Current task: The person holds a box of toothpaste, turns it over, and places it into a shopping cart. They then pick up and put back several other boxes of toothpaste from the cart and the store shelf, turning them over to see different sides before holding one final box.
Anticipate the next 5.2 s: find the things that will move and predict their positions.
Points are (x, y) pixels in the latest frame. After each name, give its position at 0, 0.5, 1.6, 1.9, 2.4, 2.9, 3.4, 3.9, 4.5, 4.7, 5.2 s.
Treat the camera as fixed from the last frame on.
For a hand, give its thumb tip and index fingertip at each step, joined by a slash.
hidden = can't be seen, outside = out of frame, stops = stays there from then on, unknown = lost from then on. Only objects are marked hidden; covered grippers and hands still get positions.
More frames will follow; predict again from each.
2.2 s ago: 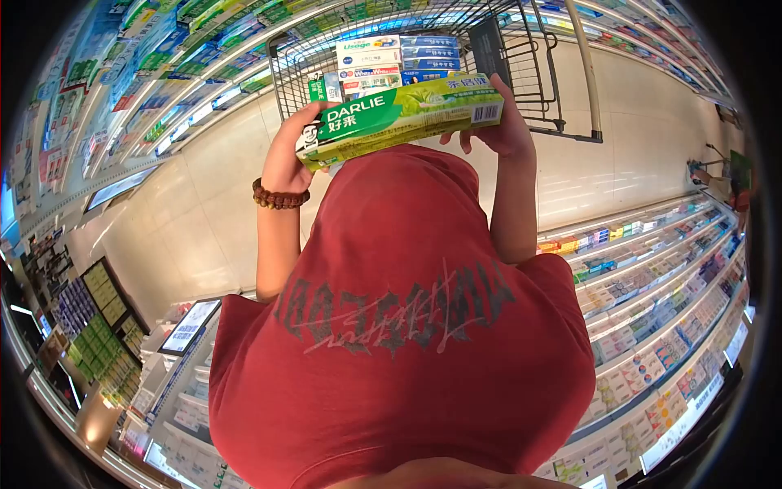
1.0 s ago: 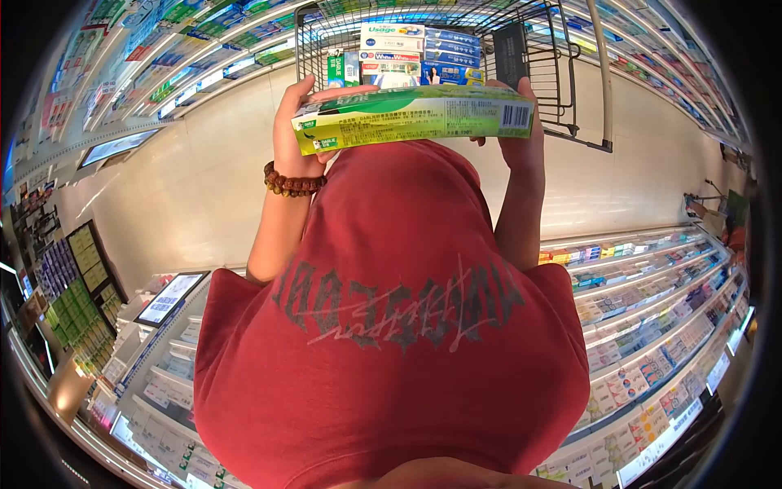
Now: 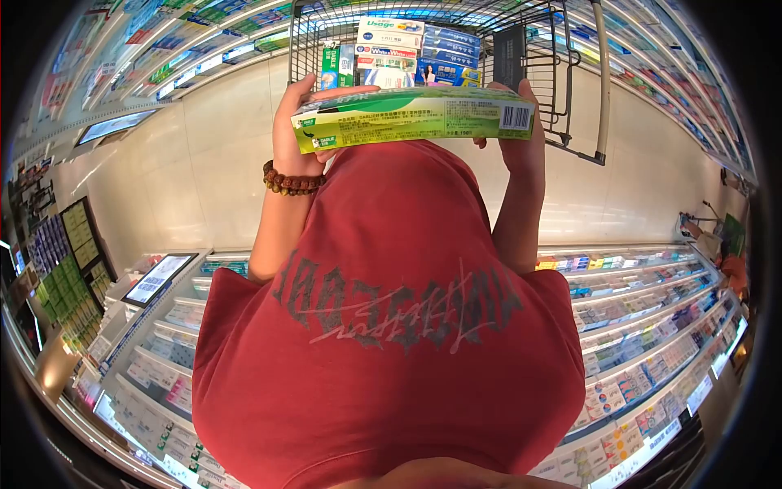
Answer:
lime-green Darlie tea toothpaste box: (413, 119) (358, 81) (296, 39) (311, 44) (345, 61) (332, 62) (337, 48) (315, 53) (319, 53) (318, 58) (321, 66)
left hand: (307, 76)/(370, 91) (260, 43)/(318, 56) (295, 84)/(317, 62) (261, 74)/(282, 51) (307, 80)/(314, 45) (320, 83)/(305, 77) (343, 56)/(342, 64) (318, 77)/(305, 65) (265, 102)/(270, 99) (259, 111)/(264, 109) (265, 109)/(270, 108)
right hand: (527, 85)/(479, 87) (485, 43)/(439, 52) (316, 51)/(302, 53) (322, 54)/(313, 54) (326, 69)/(325, 68) (346, 71)/(339, 76) (376, 76)/(386, 77) (313, 60)/(327, 64) (307, 67)/(329, 56) (309, 76)/(330, 68) (315, 83)/(329, 79)

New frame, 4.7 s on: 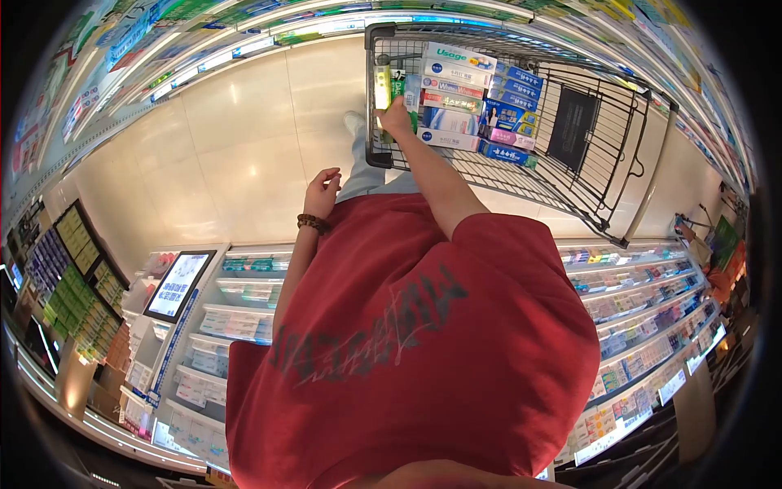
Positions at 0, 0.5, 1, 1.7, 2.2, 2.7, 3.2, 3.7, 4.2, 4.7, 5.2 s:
lime-green Darlie tea toothpaste box: (382, 90) (383, 99) (392, 99) (413, 62) (405, 65) (453, 103) (444, 126) (432, 135) (437, 124) (429, 124) (434, 128)
right hand: (373, 113)/(396, 104) (380, 122)/(391, 113) (384, 124)/(402, 112) (419, 70)/(433, 61) (408, 74)/(430, 54) (464, 104)/(484, 98) (444, 130)/(461, 127) (428, 158)/(441, 147) (435, 140)/(448, 134) (425, 134)/(435, 131) (440, 131)/(449, 132)

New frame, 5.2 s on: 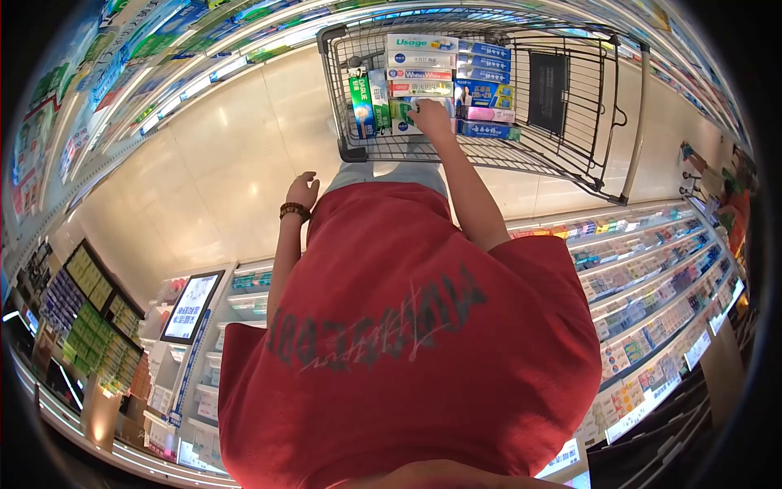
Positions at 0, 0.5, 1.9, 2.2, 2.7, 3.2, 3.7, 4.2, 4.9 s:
lime-green Darlie tea toothpaste box: (402, 114) (397, 114) (450, 114) (435, 111) (380, 92) (385, 62) (425, 70) (421, 79) (421, 79)
green and blue Darlie toothpaste box: (360, 103) (360, 103) (365, 84) (362, 94) (363, 102) stops
pale blue and green toothpaste box: (379, 95) (379, 95) (379, 95) (379, 95) (379, 95) (379, 95) (379, 95) (378, 109) (386, 120)
left hand: (317, 180)/(314, 173) (321, 177)/(318, 170) (391, 92)/(352, 72) (388, 104)/(343, 92) (377, 114)/(361, 107) (373, 111)/(355, 113) (379, 107)/(349, 102) (375, 111)/(357, 111) (362, 115)/(350, 110)
right hand: (408, 116)/(418, 116) (401, 111)/(409, 111) (461, 135)/(462, 127) (448, 128)/(439, 123) (390, 112)/(396, 101) (401, 80)/(401, 56) (437, 98)/(443, 76) (370, 83)/(366, 63) (369, 93)/(358, 70)

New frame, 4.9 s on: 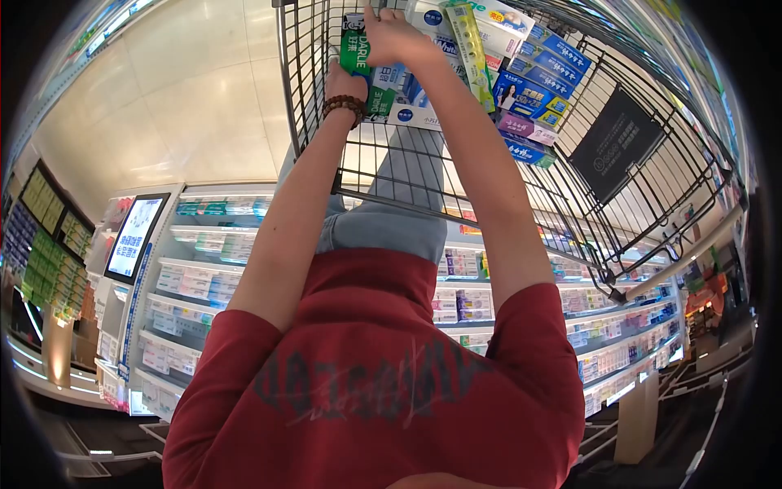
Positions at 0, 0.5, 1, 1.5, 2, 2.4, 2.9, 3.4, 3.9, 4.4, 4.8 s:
lime-green Darlie tea toothpaste box: (470, 56) (470, 56) (470, 56) (470, 56) (470, 56) (470, 56) (470, 56) (470, 56) (470, 56) (456, 40) (457, 43)
green and blue Darlie toothpaste box: (354, 55) (354, 60) (373, 43) (352, 95) (350, 90) (346, 85) (356, 76) (355, 59) (356, 65) (356, 64) (346, 65)
pale blue and green toothpaste box: (386, 83) (377, 95) (390, 101) (392, 96) (380, 69) (384, 56) (393, 65) (392, 62) (393, 65) (376, 90) (376, 90)
left hand: (352, 77)/(335, 62) (347, 75)/(328, 44) (377, 47)/(371, 20) (367, 28)/(359, 24) (392, 13)/(381, 13) (379, 12)/(371, 11) outside (365, 62)/(342, 58) (357, 69)/(344, 50) (369, 77)/(324, 54) (364, 84)/(333, 69)
right hand: (374, 45)/(368, 5) (394, 81)/(370, 43) (405, 134)/(423, 103) (388, 148)/(418, 100) (342, 111)/(387, 81) (351, 94)/(378, 84) (372, 94)/(403, 89) (369, 98)/(400, 90) (385, 88)/(400, 90) (449, 68)/(478, 45) (454, 68)/(478, 50)

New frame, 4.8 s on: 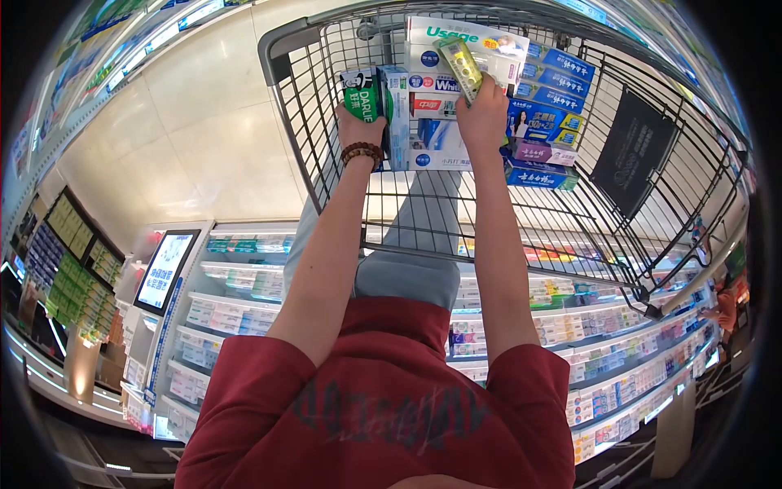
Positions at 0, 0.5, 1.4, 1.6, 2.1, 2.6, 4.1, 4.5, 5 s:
lime-green Darlie tea toothpaste box: (464, 70) (470, 97) (470, 97) (470, 97) (454, 93) (343, 113) (322, 98) stops
green and blue Darlie toothpaste box: (360, 103) (356, 117) (364, 118) (361, 112) (365, 117) hidden (354, 102) stops
left hand: (380, 121)/(348, 107) (384, 124)/(350, 113) (369, 133)/(358, 114) (371, 130)/(361, 112) (377, 139)/(354, 124) (318, 238)/(296, 203) (312, 160)/(307, 159) (299, 154)/(294, 150) (287, 146)/(281, 145)
right hand: (465, 96)/(486, 74) (348, 74)/(343, 64) (363, 64)/(352, 59) (381, 72)/(374, 61) (446, 106)/(472, 56) (328, 110)/(346, 54) unknown

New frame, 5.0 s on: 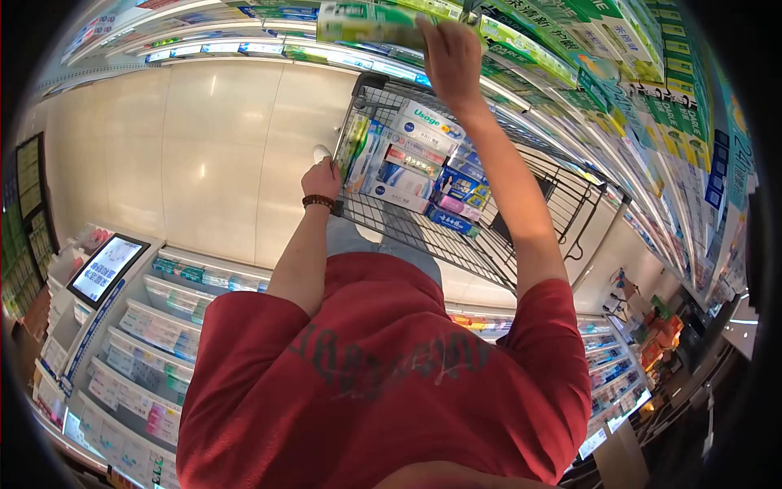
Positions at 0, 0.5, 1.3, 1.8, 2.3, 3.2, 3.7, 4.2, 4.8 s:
lime-green Darlie tea toothpaste box: (376, 26) (369, 154) (355, 151) stops
left hand: (336, 164)/(330, 164) (336, 161)/(330, 162) (336, 163)/(330, 161) (335, 162)/(330, 162) (336, 161)/(330, 162) (336, 162)/(329, 163) (338, 162)/(319, 147) (351, 208)/(330, 188) (352, 208)/(338, 176)
right hand: (429, 41)/(419, 23) (393, 146)/(382, 142) (372, 125)/(368, 107) (513, 56)/(520, 33) (514, 48)/(524, 33) (541, 197)/(548, 186) (618, 386)/(636, 378) outside outside

